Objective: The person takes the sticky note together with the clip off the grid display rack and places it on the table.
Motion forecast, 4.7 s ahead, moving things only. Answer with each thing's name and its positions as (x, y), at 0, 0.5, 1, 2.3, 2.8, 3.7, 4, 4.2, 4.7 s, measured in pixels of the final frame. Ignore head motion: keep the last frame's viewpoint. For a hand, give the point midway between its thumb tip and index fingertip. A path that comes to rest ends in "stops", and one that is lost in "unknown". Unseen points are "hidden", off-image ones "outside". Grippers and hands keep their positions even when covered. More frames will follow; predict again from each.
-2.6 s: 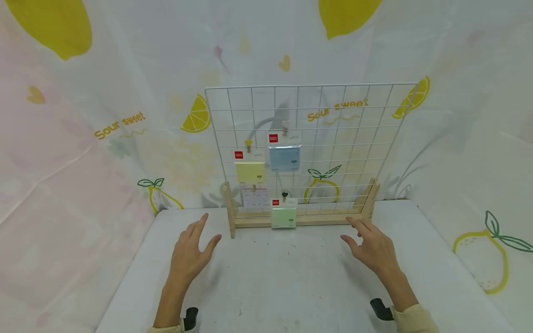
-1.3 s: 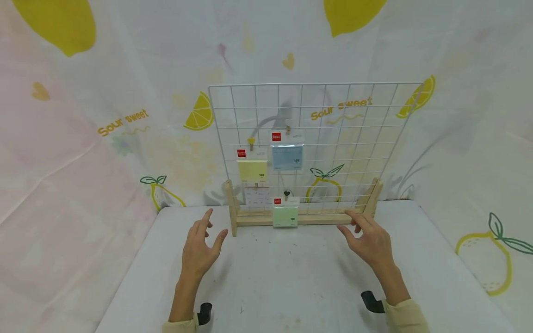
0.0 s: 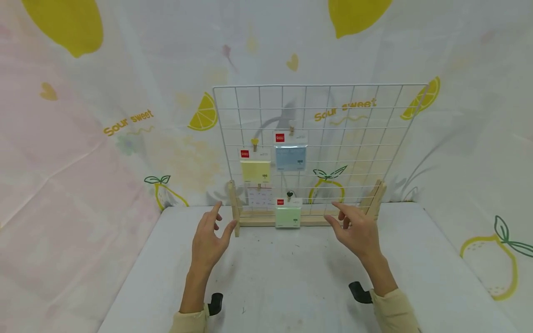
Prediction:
left hand: (223, 213) (228, 210) (231, 209) (237, 205) (236, 204) (235, 199) (236, 196) stops
right hand: (325, 212) (316, 208) (312, 205) (305, 198) (298, 197) (295, 187) (291, 185) (290, 184) (286, 180)

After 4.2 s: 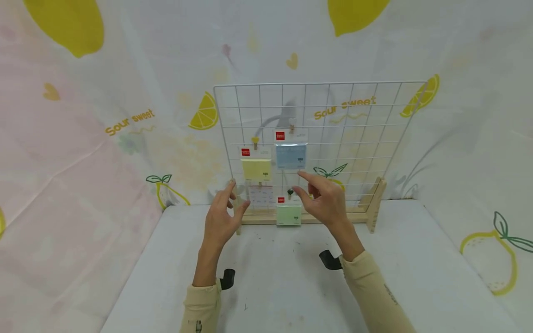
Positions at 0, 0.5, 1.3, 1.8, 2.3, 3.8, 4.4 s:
left hand: (237, 193) (236, 192) (237, 190) (235, 188) (233, 186) (231, 179) (233, 177)
right hand: (290, 182) (287, 178) (283, 174) (280, 169) (278, 166) (266, 153) (262, 148)

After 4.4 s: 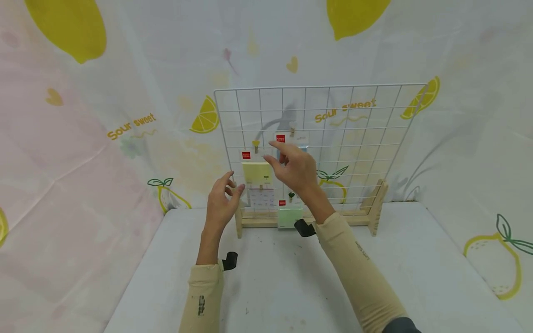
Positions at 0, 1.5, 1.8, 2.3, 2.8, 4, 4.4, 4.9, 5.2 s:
yellow sticky note pack: (257, 169) (257, 169) (257, 169) (257, 170) (257, 171) (256, 173) (252, 172) (249, 174) (248, 176)
small wooden clip with yellow top: (256, 146) (256, 146) (256, 146) (256, 145) (256, 145) (256, 147) (255, 147) (261, 153) (265, 158)
left hand: (234, 179) (241, 174) (242, 173) (244, 174) (244, 176) (242, 176) (239, 177) (236, 180) (234, 181)
right hand: (262, 151) (249, 141) (249, 140) (249, 142) (249, 143) (250, 143) (251, 144) (258, 150) (262, 156)

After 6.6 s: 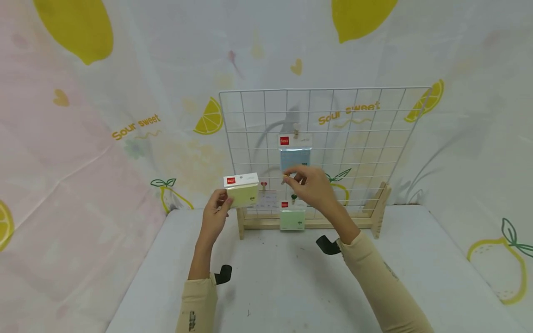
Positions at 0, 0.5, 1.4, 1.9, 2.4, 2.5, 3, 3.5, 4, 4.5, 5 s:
yellow sticky note pack: (242, 191) (238, 196) (231, 206) (227, 213) (225, 219) (224, 219) (223, 225) (221, 230) (218, 234) (216, 236) (216, 239)
small wooden clip with yellow top: (283, 180) (292, 190) (306, 200) (316, 204) (324, 209) (326, 209) (331, 215) (339, 220) (346, 225) (352, 231) (357, 235)
left hand: (227, 196) (223, 200) (216, 210) (211, 218) (210, 223) (210, 224) (208, 229) (206, 233) (204, 237) (201, 239) (202, 242)
right hand: (280, 179) (288, 188) (303, 198) (314, 204) (322, 207) (324, 208) (329, 214) (337, 218) (343, 225) (350, 229) (354, 233)

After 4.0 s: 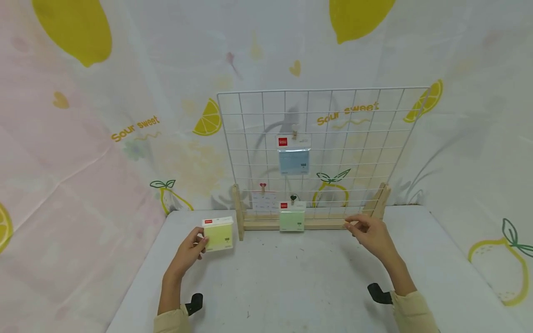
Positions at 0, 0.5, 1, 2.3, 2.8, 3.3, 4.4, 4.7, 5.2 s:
yellow sticky note pack: (217, 235) (215, 237) (215, 240) (213, 244) (213, 243) (214, 243) (213, 248) (212, 253) (212, 253)
small wooden clip with yellow top: (346, 226) (352, 231) (356, 236) (368, 244) (372, 246) (376, 252) (379, 253) stops
left hand: (203, 238) (201, 241) (201, 243) (199, 248) (197, 250) (197, 251) (195, 258) (196, 256) (204, 248)
right hand: (342, 226) (350, 230) (354, 234) (366, 244) (371, 246) (376, 250) (384, 253) (382, 245) (375, 233)

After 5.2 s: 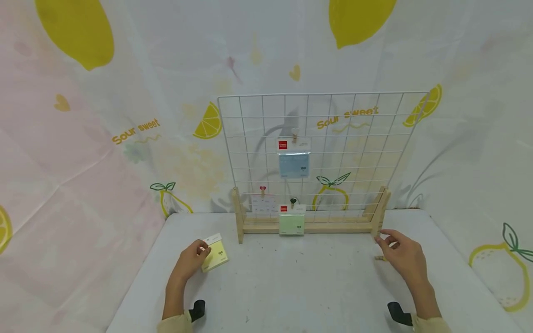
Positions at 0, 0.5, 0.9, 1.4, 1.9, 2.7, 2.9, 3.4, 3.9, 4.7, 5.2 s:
left hand: (203, 251) (209, 233) (213, 226) (221, 220) (228, 218) (236, 211) (238, 210) (243, 202) (248, 199) (253, 192) (255, 189)
right hand: (375, 236) (370, 229) (367, 224) (365, 216) (363, 211) (355, 206) (353, 203) (345, 199) (342, 190) (337, 177) (333, 171)

